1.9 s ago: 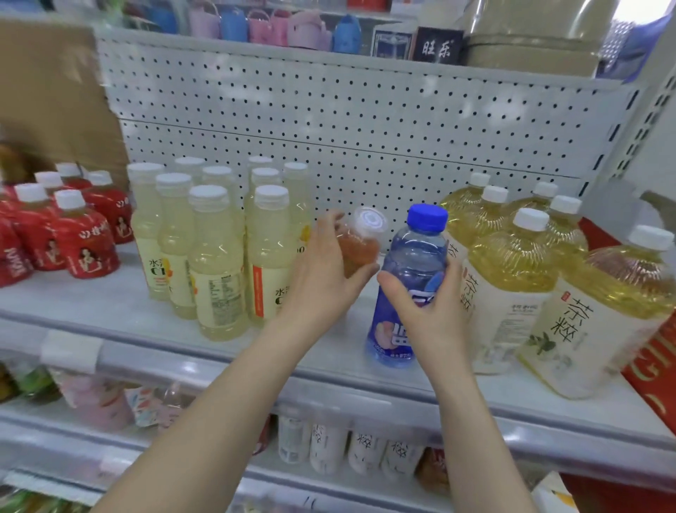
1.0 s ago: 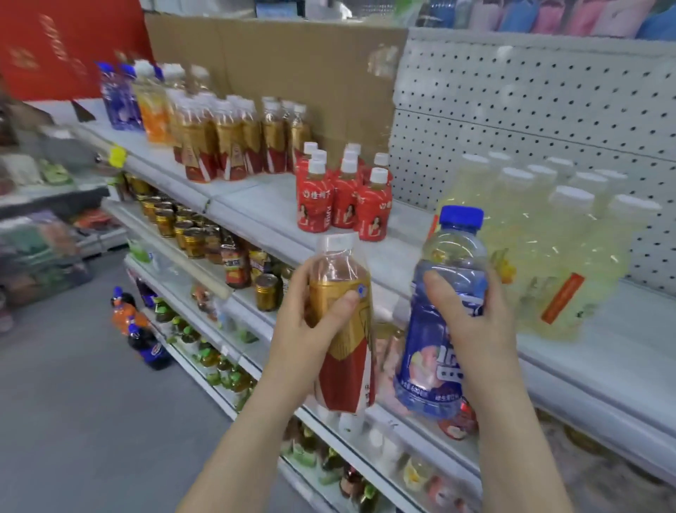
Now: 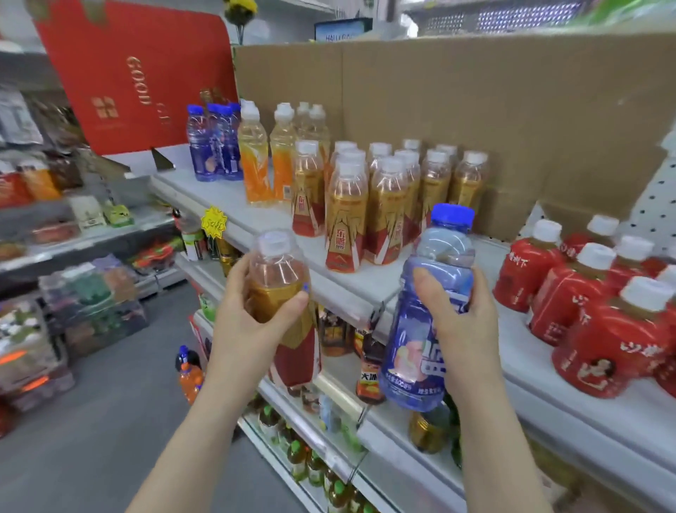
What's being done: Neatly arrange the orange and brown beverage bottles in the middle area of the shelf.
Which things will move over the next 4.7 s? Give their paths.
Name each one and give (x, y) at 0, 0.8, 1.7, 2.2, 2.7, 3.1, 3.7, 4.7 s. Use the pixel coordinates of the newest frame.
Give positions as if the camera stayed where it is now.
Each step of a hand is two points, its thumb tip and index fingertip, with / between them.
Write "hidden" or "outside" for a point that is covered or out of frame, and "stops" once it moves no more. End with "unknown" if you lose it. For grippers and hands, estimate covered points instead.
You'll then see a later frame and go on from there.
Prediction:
blue sports drink bottle: (429, 309) (213, 166) (84, 132) (127, 113) (136, 109) (131, 105) stops
blue sports drink bottle: (201, 144) (201, 144) (201, 144) (201, 144) (200, 145) (178, 144) stops
blue sports drink bottle: (228, 144) (228, 144) (228, 144) (228, 144) (228, 144) (228, 144) (246, 148) (247, 148)
brown energy drink bottle: (284, 310) (330, 207) stops
left hand: (305, 297)/(265, 247) (321, 191)/(307, 159) (170, 182)/(174, 169) (168, 134)/(166, 111) (201, 129)/(196, 102) (176, 128)/(174, 102) stops
right hand: (415, 276)/(431, 265) (310, 205)/(345, 205) (170, 160)/(201, 151) (189, 140)/(211, 121) (202, 138)/(218, 113) (210, 117)/(219, 101) (241, 115)/(252, 114) (245, 113)/(253, 113)

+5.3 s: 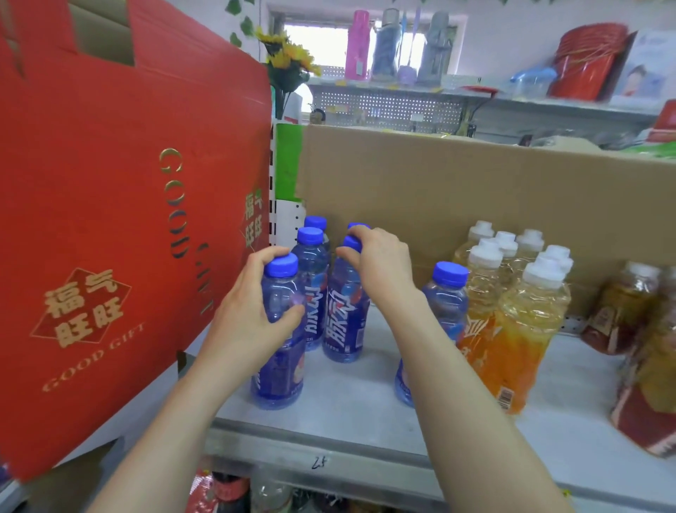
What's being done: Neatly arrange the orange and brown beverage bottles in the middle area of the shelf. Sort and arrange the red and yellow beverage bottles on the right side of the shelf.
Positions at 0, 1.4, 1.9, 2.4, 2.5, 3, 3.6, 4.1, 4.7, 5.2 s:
blue sports drink bottle: (441, 317) (339, 330) (337, 324) (344, 320) stops
blue sports drink bottle: (279, 333) (286, 318) (290, 317) stops
blue sports drink bottle: (345, 301) (352, 287) stops
orange drink bottle: (478, 296) (478, 296) (478, 296) (478, 296) (478, 296) (480, 317) (454, 339) (460, 338) (488, 322) (492, 322)
orange drink bottle: (521, 338) (521, 338) (521, 338) (521, 338) (521, 338) (605, 350) (639, 329) (639, 329) (639, 329) (617, 346)
orange drink bottle: hidden (502, 250) (502, 250) (502, 250) (502, 250) (502, 250) (498, 303) (491, 305) (520, 246) (520, 246)
orange drink bottle: (555, 262) (555, 262) (555, 262) (555, 262) (555, 262) (555, 262) (555, 262) (555, 262) (585, 315) (664, 315)
left hand: (300, 308)/(290, 254) (290, 266)/(293, 238) (300, 285)/(298, 242) (313, 274)/(318, 238) (379, 274)/(388, 241) (491, 272)/(474, 245) (461, 287)/(447, 256) (472, 283)/(459, 252) (509, 271)/(498, 245) (518, 272)/(495, 242)
right hand: (341, 246)/(352, 233) (336, 267)/(346, 248) (330, 273)/(348, 251) (505, 264)/(532, 235) (535, 267)/(580, 243) (594, 294)/(631, 267) (512, 246)/(498, 248) (495, 252)/(484, 226) (549, 257)/(550, 242) (607, 275)/(629, 267)

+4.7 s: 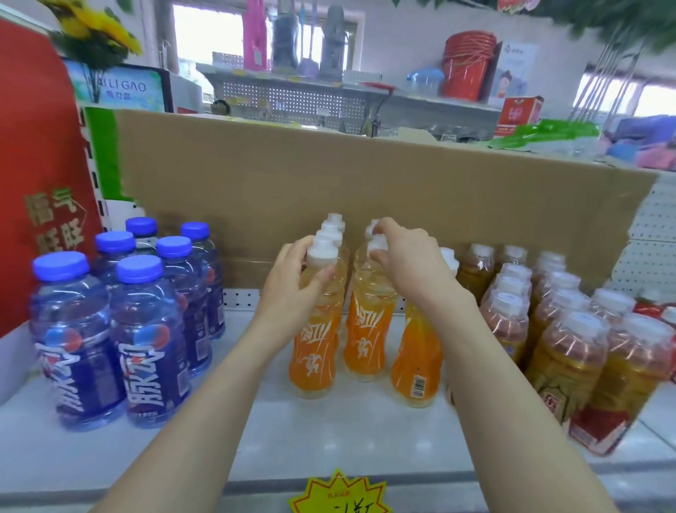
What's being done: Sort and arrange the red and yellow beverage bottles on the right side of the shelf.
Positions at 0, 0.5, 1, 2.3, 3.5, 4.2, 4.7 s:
orange drink bottle: (317, 319) (326, 318) (326, 318) (331, 339) stops
orange drink bottle: (423, 338) (423, 329) (387, 335) stops
orange drink bottle: (330, 241) (330, 241) (330, 241) (327, 244) (328, 258) stops
orange drink bottle: (369, 307) (369, 307) (369, 307) (374, 262) (375, 275) stops
orange drink bottle: (334, 222) (334, 222) (334, 222) (334, 222) (326, 235) stops
orange drink bottle: (374, 228) (374, 228) (374, 228) (374, 228) (361, 244) (371, 246) (371, 246)
left hand: (333, 264)/(325, 238) (342, 265)/(326, 235) (345, 262)/(330, 234) (334, 237)/(333, 218) (331, 234)/(333, 219) (346, 248)/(352, 237) (364, 296)/(353, 241)
right hand: (375, 247)/(380, 232) (421, 260)/(443, 250) (380, 264)/(401, 258) (369, 239)/(369, 230) (364, 225)/(361, 219) (399, 226)/(389, 237) (385, 270)/(395, 243)

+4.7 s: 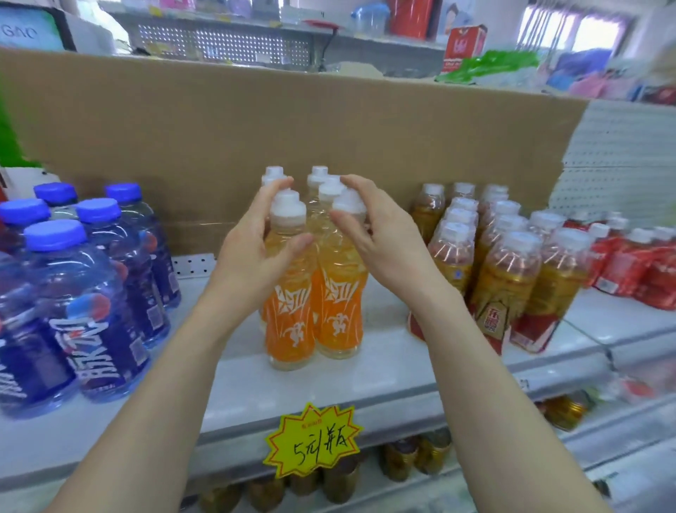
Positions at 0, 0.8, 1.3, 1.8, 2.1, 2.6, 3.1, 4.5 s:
brown energy drink bottle: (446, 270) (479, 288) (481, 293) (467, 298) (462, 300) (487, 290) (500, 281) (497, 289)
brown energy drink bottle: (551, 291) (551, 291) (551, 291) (551, 291) (551, 291) (551, 291) (573, 292) (570, 285)
brown energy drink bottle: (454, 219) (454, 219) (454, 219) (454, 219) (449, 261) (467, 254) (455, 218) (455, 218)
left hand: (314, 236)/(297, 181) (479, 253)/(460, 219) (481, 257)/(471, 221) (471, 260)/(458, 225) (466, 260)/(459, 224) (492, 264)/(494, 224) (504, 257)/(513, 222) (530, 254)/(523, 222)
right hand: (334, 209)/(342, 181) (516, 258)/(515, 229) (528, 250)/(526, 225) (502, 222)/(479, 199) (448, 227)/(440, 205) (480, 207)/(467, 202) (575, 252)/(581, 223) (596, 243)/(585, 216)

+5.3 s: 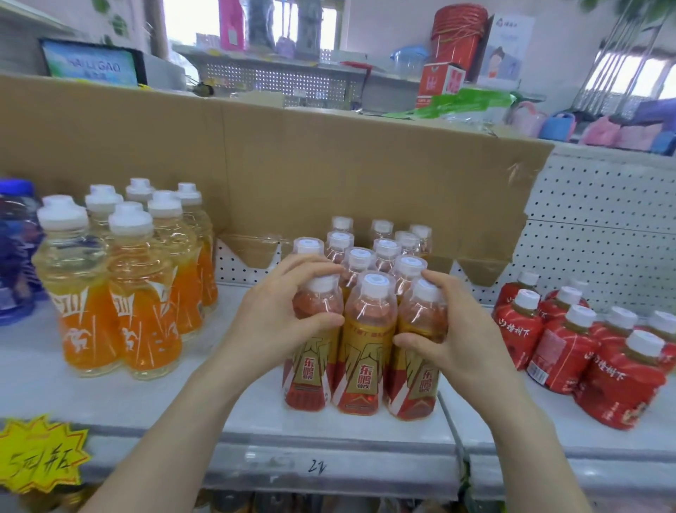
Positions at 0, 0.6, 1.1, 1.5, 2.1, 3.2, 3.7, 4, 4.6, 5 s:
brown energy drink bottle: (307, 252) (307, 252) (308, 264) (318, 265) stops
brown energy drink bottle: (338, 248) (338, 248) (338, 248) (338, 248) (331, 242) (321, 239) stops
brown energy drink bottle: (386, 256) (386, 256) (386, 256) (386, 256) (375, 248) (359, 245) stops
brown energy drink bottle: (341, 226) (341, 226) (341, 226) (341, 226) (341, 226) (341, 226) (342, 231) (321, 226) stops
brown energy drink bottle: (381, 231) (381, 231) (381, 231) (381, 231) (381, 231) (381, 231) (380, 231) (379, 231) (378, 231) (356, 229)
left hand: (343, 317)/(347, 269) (371, 340)/(341, 269) (328, 244)/(332, 230) (340, 258)/(345, 246) (334, 237)/(339, 225) (337, 239)/(344, 238) (311, 230)/(322, 225) stops
right hand: (394, 337)/(421, 269) (386, 338)/(413, 272) (394, 267)/(388, 252) (403, 268)/(412, 262) (375, 245)/(369, 231) (397, 236)/(392, 232) (337, 227)/(329, 216) (320, 226)/(307, 219) (374, 235)/(366, 219) (406, 219)/(398, 211)

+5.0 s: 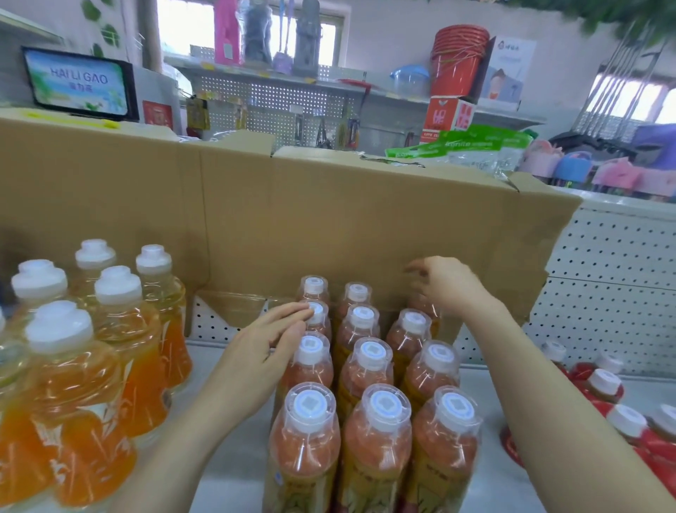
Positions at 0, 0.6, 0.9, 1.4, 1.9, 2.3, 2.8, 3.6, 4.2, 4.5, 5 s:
brown energy drink bottle: (303, 453) (303, 453) (303, 453) (302, 480) (306, 481) outside stops
brown energy drink bottle: (441, 455) (441, 455) (441, 455) (433, 469) (433, 470) stops
brown energy drink bottle: (425, 301) (392, 306) (395, 316) stops
small red juice bottle: hidden hidden hidden outside outside (636, 498) (636, 475) outside outside stops
small red juice bottle: (537, 421) (537, 421) (537, 421) (537, 421) (537, 421) (537, 421) (537, 421) (537, 421) (552, 431) (528, 429) (566, 482)
left hand: (302, 318)/(317, 306) (301, 322)/(317, 304) (341, 400)/(353, 367) (376, 465)/(355, 416) (378, 468)/(361, 394) (454, 454)/(437, 416) (650, 440)/(637, 402) (670, 471)/outside (640, 417)/(628, 390) (587, 413)/(585, 390) (658, 476)/(642, 456)
right hand: (413, 282)/(404, 269) (403, 284)/(392, 277) (449, 341)/(422, 331) (426, 412)/(431, 390) (427, 438)/(456, 388) (608, 437)/(628, 399) outside outside outside outside outside

